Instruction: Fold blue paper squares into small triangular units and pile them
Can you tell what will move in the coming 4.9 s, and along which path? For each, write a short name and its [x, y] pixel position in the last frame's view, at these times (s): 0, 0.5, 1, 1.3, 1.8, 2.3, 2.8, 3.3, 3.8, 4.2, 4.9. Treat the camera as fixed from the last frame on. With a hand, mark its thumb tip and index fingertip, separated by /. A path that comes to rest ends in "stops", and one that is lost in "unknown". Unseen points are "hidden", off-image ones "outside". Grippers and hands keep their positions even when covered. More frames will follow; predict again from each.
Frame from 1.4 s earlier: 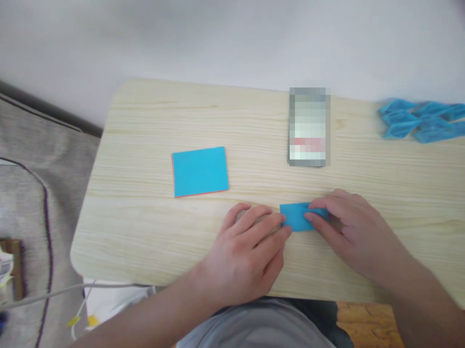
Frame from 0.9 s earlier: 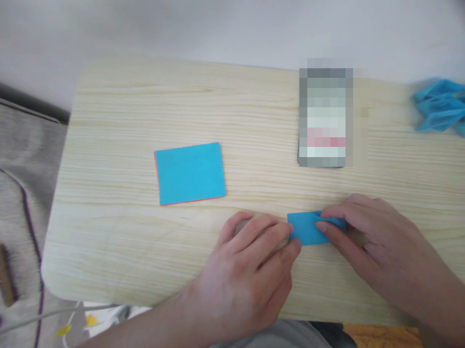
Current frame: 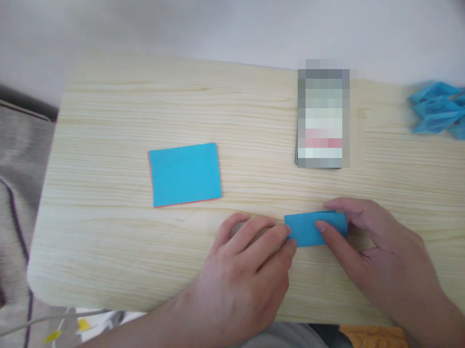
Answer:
blue folded paper sheet: [315, 229] [314, 229] [313, 229] [320, 234] [319, 237] [320, 240] [327, 242] [410, 264] hidden hidden hidden
left hand: [286, 263]/[303, 251] [286, 262]/[303, 250] [290, 262]/[303, 254] [290, 265]/[302, 255] [287, 270]/[304, 259] [302, 273]/[311, 255] [312, 274]/[309, 261] unknown
right hand: [325, 225]/[327, 207] [327, 222]/[329, 210] [328, 223]/[337, 209] [330, 240]/[344, 241] [345, 247]/[370, 223] [347, 249]/[336, 235] [331, 257]/[329, 243] [441, 286]/[425, 267] unknown

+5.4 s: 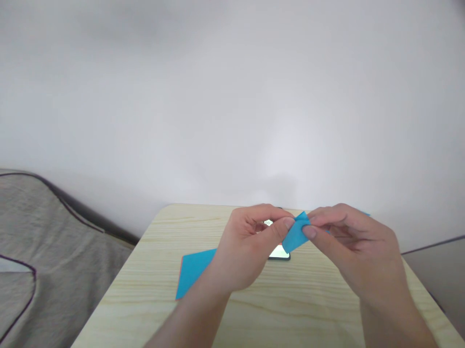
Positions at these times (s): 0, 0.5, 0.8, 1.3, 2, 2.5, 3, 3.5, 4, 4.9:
blue folded paper sheet: [297, 232] [300, 234] [300, 231] [296, 231] [297, 225] [302, 218] [296, 212] [292, 207] [298, 216] [305, 208]
left hand: [298, 221]/[303, 228] [302, 227]/[300, 233] [300, 225]/[296, 229] [294, 220]/[292, 220] [291, 218]/[292, 217] [289, 214]/[288, 221] [284, 208]/[283, 211] [281, 205]/[279, 208] [287, 219]/[283, 227] [290, 218]/[291, 230]
right hand: [307, 229]/[311, 226] [309, 229]/[311, 224] [310, 225]/[308, 221] [308, 231]/[305, 223] [308, 225]/[307, 223] [308, 220]/[304, 216] [307, 216]/[301, 212] [303, 215]/[298, 214] [313, 211]/[310, 214] [308, 216]/[301, 221]

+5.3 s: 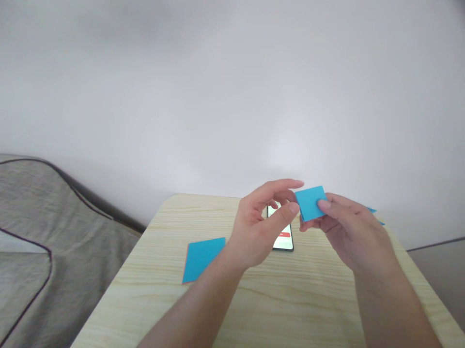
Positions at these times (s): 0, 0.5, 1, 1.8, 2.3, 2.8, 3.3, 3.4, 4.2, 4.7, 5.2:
blue folded paper sheet: [311, 203] [306, 205] [308, 205] [289, 317] [286, 325] [284, 323] [282, 321] [282, 321] [282, 319] [282, 320] [284, 322]
left hand: [299, 206]/[301, 186] [297, 210]/[307, 198] [293, 205]/[296, 204] [276, 310]/[286, 308] [274, 344]/[287, 342] outside outside outside outside/[289, 347] outside/[290, 347] outside
right hand: [318, 201]/[308, 209] [314, 198]/[298, 214] [309, 203]/[302, 208] [312, 342]/[293, 327] outside [304, 347]/[297, 340] [296, 334]/[297, 330] [295, 333]/[297, 330] [294, 329]/[297, 326] [295, 330]/[296, 326] [302, 334]/[302, 319]

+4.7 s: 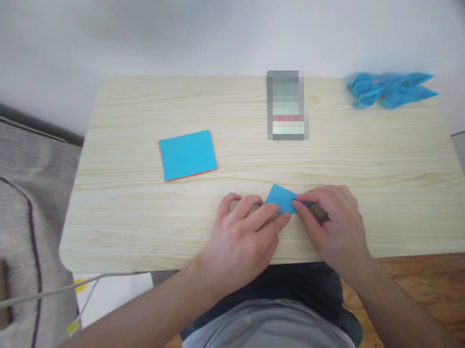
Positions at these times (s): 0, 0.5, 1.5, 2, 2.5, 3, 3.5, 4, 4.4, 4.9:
blue folded paper sheet: [283, 200] [286, 201] [292, 223] [293, 220] [295, 221] [294, 219] [293, 220] [297, 232] [298, 238] [298, 229]
left hand: [278, 229]/[292, 218] [278, 230]/[293, 218] [284, 250]/[299, 237] [289, 252]/[303, 240] [291, 253]/[301, 235] [284, 243]/[296, 237] [271, 243]/[292, 237] [288, 270]/[302, 244] [298, 272]/[307, 256] [291, 250]/[294, 245]
right hand: [297, 205]/[299, 203] [305, 208]/[306, 196] [299, 212]/[300, 203] [300, 222]/[299, 204] [302, 227]/[299, 204] [302, 227]/[299, 203] [288, 240]/[299, 205] [307, 231]/[297, 213] [306, 230]/[298, 218] [308, 231]/[299, 220]

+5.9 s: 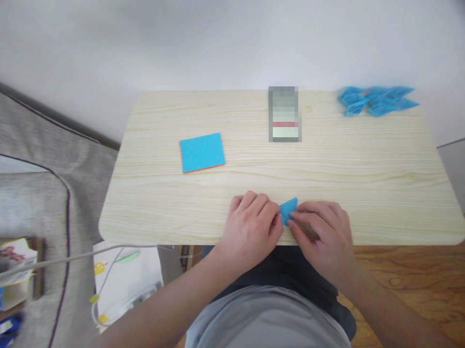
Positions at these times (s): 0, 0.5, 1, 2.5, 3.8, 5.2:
blue folded paper sheet: [288, 211] [287, 210] [287, 211] [286, 218] [277, 241] [279, 217]
left hand: [280, 216]/[276, 219] [280, 216]/[276, 217] [278, 215]/[277, 216] [269, 243]/[280, 226] [278, 270]/[290, 265] [273, 229]/[274, 219]
right hand: [293, 223]/[293, 218] [293, 225]/[286, 214] [291, 229]/[284, 216] [281, 246]/[282, 221] [294, 250]/[283, 252] [287, 235]/[282, 209]

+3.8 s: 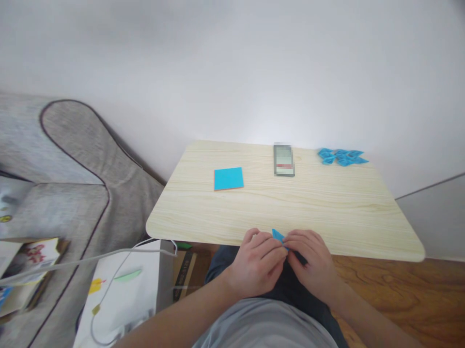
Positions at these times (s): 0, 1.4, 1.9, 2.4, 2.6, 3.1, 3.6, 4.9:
blue folded paper sheet: [280, 239] [281, 221] [279, 218] [279, 219] [280, 220] [277, 222] stops
left hand: [281, 259]/[289, 254] [277, 227]/[278, 221] [277, 224]/[276, 222] [277, 225]/[276, 225] [277, 225]/[276, 225] [278, 227]/[277, 228] [274, 230]/[271, 230] [264, 229]/[276, 230]
right hand: [292, 249]/[284, 248] [287, 234]/[283, 216] [288, 228]/[285, 225] [286, 229]/[283, 227] [284, 231]/[282, 223] [282, 231]/[279, 229] [283, 230]/[282, 230] [289, 226]/[288, 225]

